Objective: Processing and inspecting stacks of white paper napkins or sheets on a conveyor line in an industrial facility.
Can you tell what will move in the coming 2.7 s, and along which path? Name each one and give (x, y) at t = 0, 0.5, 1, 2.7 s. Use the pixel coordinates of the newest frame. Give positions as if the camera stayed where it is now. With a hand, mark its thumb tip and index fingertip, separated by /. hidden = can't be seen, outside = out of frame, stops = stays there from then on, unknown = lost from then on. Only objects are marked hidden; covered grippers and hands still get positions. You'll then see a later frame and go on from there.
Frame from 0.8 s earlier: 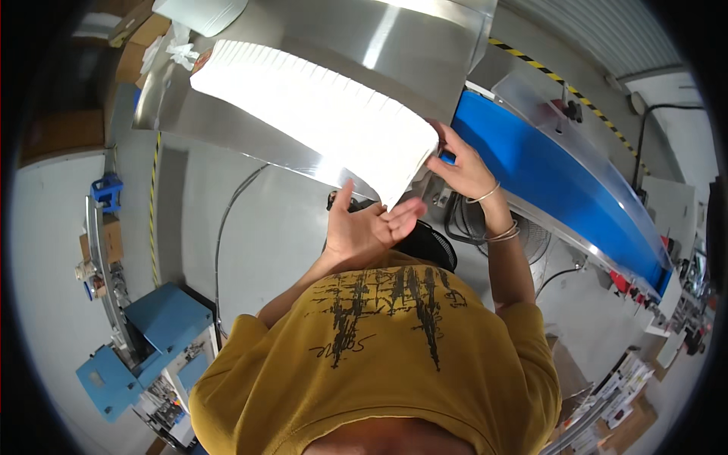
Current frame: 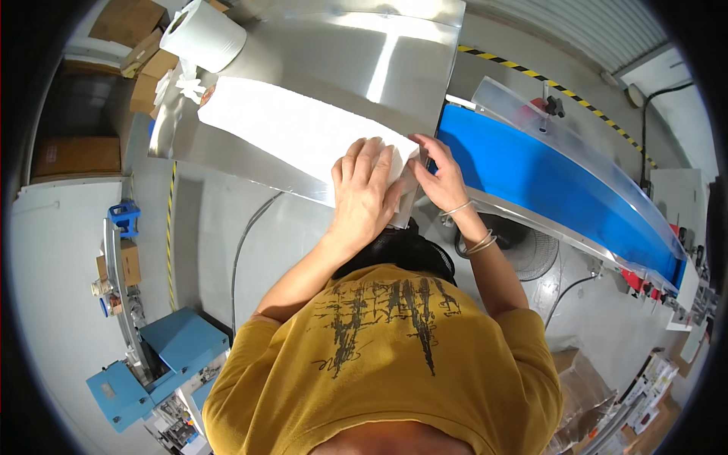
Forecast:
small stack of white napkins: hidden (406, 161) (449, 159) (658, 248)
left hand: (395, 184)/(390, 149) (385, 182)/(396, 164) (380, 176)/(380, 150) (359, 166)/(364, 145)
right hand: (411, 163)/(413, 136) (422, 175)/(422, 143) (471, 140)/(472, 144) (536, 150)/(558, 153)

